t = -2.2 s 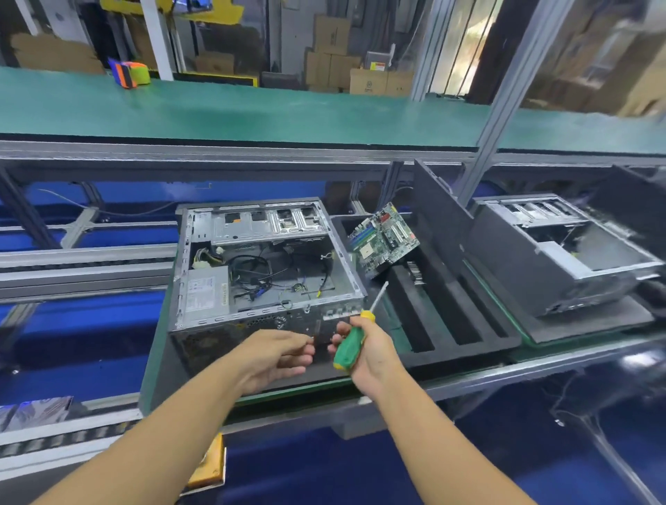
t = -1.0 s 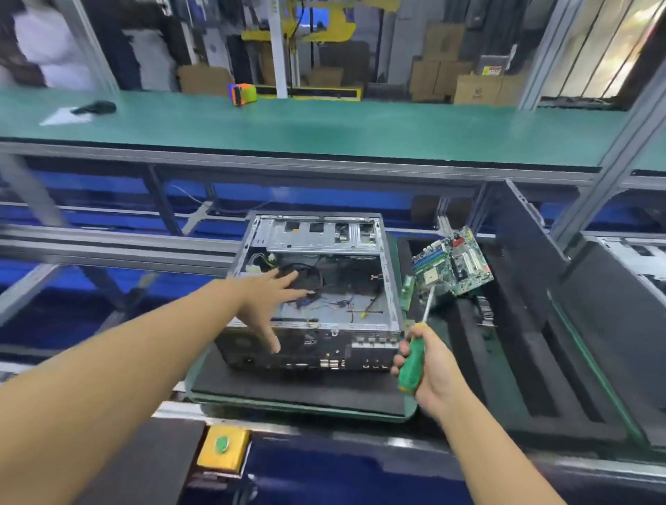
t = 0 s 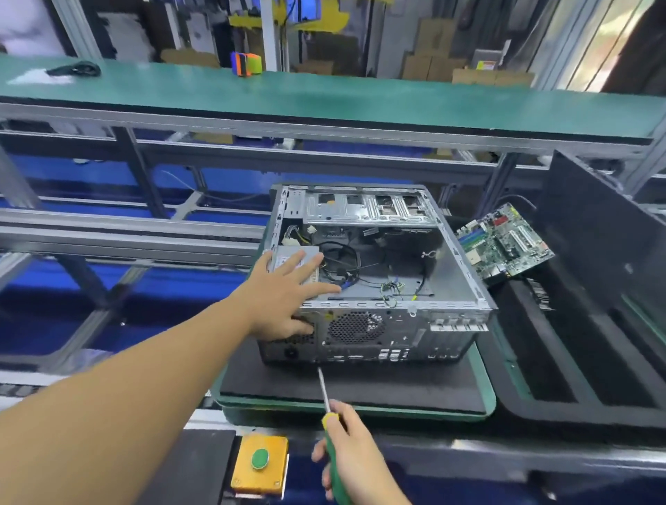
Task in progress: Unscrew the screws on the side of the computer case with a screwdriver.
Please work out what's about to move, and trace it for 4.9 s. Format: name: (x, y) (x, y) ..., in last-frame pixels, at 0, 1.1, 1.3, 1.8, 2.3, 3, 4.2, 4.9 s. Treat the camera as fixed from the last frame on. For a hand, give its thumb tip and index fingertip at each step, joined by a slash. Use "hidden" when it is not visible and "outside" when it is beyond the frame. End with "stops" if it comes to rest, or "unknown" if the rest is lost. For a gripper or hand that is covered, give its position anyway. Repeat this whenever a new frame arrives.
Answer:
green and yellow screwdriver: (334, 437) (323, 434) (325, 432) (318, 436) stops
left hand: (314, 325)/(339, 281) (316, 323)/(337, 278) (316, 325)/(337, 281) (317, 323)/(328, 261) stops
right hand: (331, 412)/(322, 401) (321, 406)/(312, 389) (324, 408)/(309, 401) (314, 417)/(298, 430) (315, 416)/(297, 430) (316, 414)/(302, 438) (313, 418)/(292, 435) (301, 422)/(306, 431)

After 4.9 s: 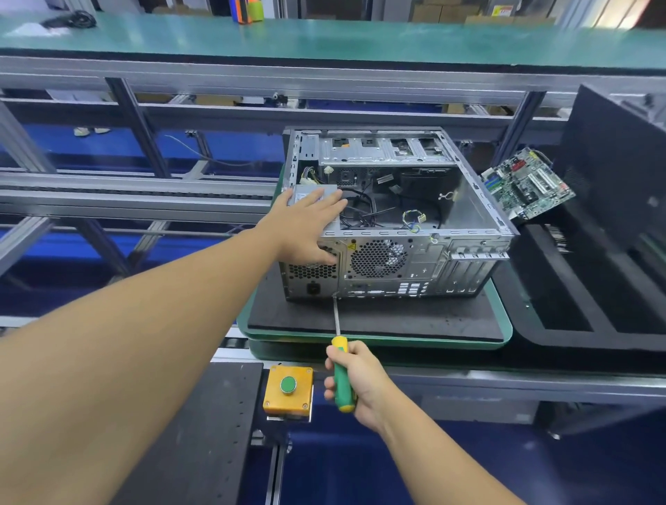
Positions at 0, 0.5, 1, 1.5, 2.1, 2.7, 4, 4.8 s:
green and yellow screwdriver: (341, 360) (344, 359) (343, 360) (344, 360) (345, 362) (346, 360) (543, 361) (608, 246)
left hand: (338, 257)/(345, 194) (340, 257)/(346, 196) (340, 257)/(345, 195) (338, 260)/(346, 194) (335, 301)/(334, 309) (339, 295)/(331, 307) (498, 332)/(488, 328) (413, 167)/(407, 171)
right hand: (326, 348)/(331, 356) (328, 343)/(332, 351) (329, 344)/(331, 354) (329, 344)/(330, 355) (338, 340)/(328, 353) (346, 346)/(327, 355) (487, 342)/(474, 347) (584, 251)/(579, 251)

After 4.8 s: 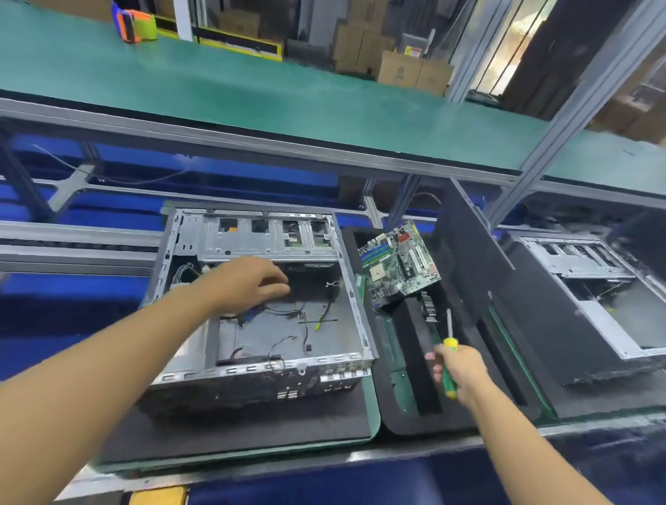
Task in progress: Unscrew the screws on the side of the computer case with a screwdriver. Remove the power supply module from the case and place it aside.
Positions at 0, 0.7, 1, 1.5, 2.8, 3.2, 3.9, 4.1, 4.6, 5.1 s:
green and yellow screwdriver: (450, 359) (289, 297) (276, 320) (289, 325) (276, 346) stops
gray metal power supply with cables: (193, 344) (193, 344) (193, 344) (193, 344) (178, 307) (174, 320) (176, 315) (195, 314) (222, 306) (226, 301)
left hand: (289, 287)/(287, 282) (181, 399)/(193, 298) (176, 388)/(194, 307) (158, 372)/(188, 307) (189, 344)/(180, 275) (153, 272)/(141, 273) (147, 277)/(155, 285) (150, 278)/(155, 286) (188, 310)/(166, 271) (198, 312)/(171, 281)
right hand: (437, 351)/(434, 351) (270, 298)/(273, 295) (259, 318)/(258, 318) (277, 320)/(277, 323) (176, 335)/(202, 259) (178, 355)/(162, 264) (186, 347)/(139, 270) (211, 347)/(169, 271) (197, 332)/(192, 291) (207, 310)/(255, 261)

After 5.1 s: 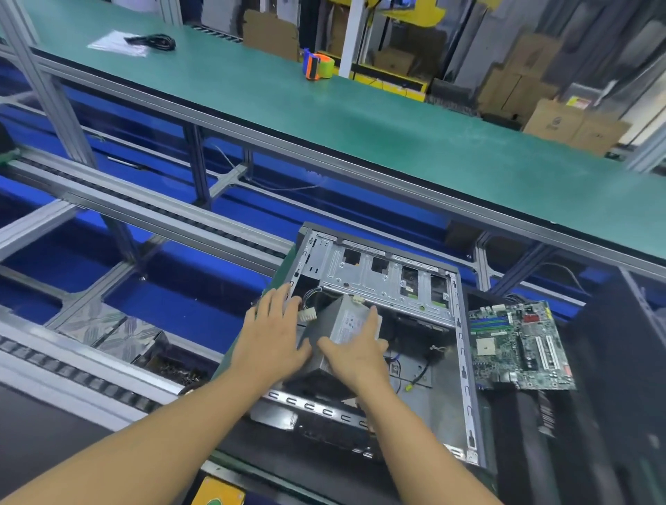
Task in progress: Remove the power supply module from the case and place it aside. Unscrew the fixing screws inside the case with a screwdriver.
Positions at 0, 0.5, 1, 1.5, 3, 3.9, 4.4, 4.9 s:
green and yellow screwdriver: (362, 392) (362, 392) (362, 392) (362, 392) (362, 392) (362, 392) (379, 375) (447, 411)
gray metal power supply with cables: (338, 338) (380, 336) (436, 341) (446, 342) outside outside stops
left hand: (309, 337)/(294, 299) (302, 302)/(303, 287) (366, 264)/(364, 271) (438, 273)/(447, 256) (578, 472)/(565, 438) (310, 311)/(316, 304) (313, 306)/(312, 303) (354, 441)/(372, 411)
right hand: (320, 340)/(371, 304) (417, 318)/(400, 280) (494, 344)/(467, 272) (486, 351)/(502, 279) outside/(615, 482) (396, 390)/(392, 394) (371, 378)/(377, 386) (447, 401)/(432, 402)

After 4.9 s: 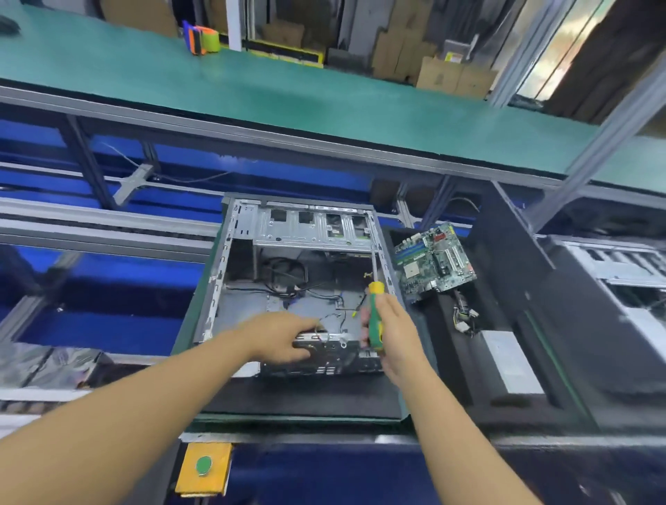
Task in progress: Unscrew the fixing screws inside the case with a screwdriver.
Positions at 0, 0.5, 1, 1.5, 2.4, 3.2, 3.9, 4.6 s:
green and yellow screwdriver: (376, 305) (347, 448) (332, 427) (339, 424) (339, 426) (332, 421) stops
left hand: (311, 355)/(321, 330) (327, 314)/(288, 338) (325, 318)/(284, 337) (327, 317)/(284, 334) (325, 316)/(285, 334) (326, 316)/(285, 336) (327, 321)/(295, 343) (317, 345)/(319, 324)
right hand: (373, 296)/(363, 302) (344, 413)/(329, 411) (330, 394)/(321, 380) (335, 394)/(325, 379) (337, 392)/(326, 378) (326, 391)/(298, 392) (313, 391)/(313, 399) (325, 406)/(322, 408)

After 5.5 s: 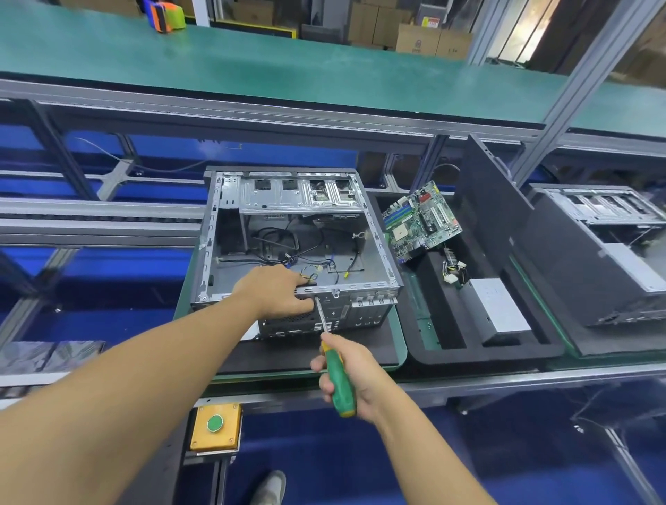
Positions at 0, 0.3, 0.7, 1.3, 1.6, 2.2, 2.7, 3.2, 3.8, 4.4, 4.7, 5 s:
right hand: (323, 337)/(320, 354) (330, 345)/(318, 359) (328, 346)/(310, 362) (331, 347)/(314, 361) (322, 341)/(320, 355) (325, 345)/(309, 362) (332, 335)/(332, 347) (323, 340)/(312, 346) (319, 350)/(310, 356) (322, 345)/(322, 354) (320, 343)/(310, 355) (312, 348)/(322, 353)

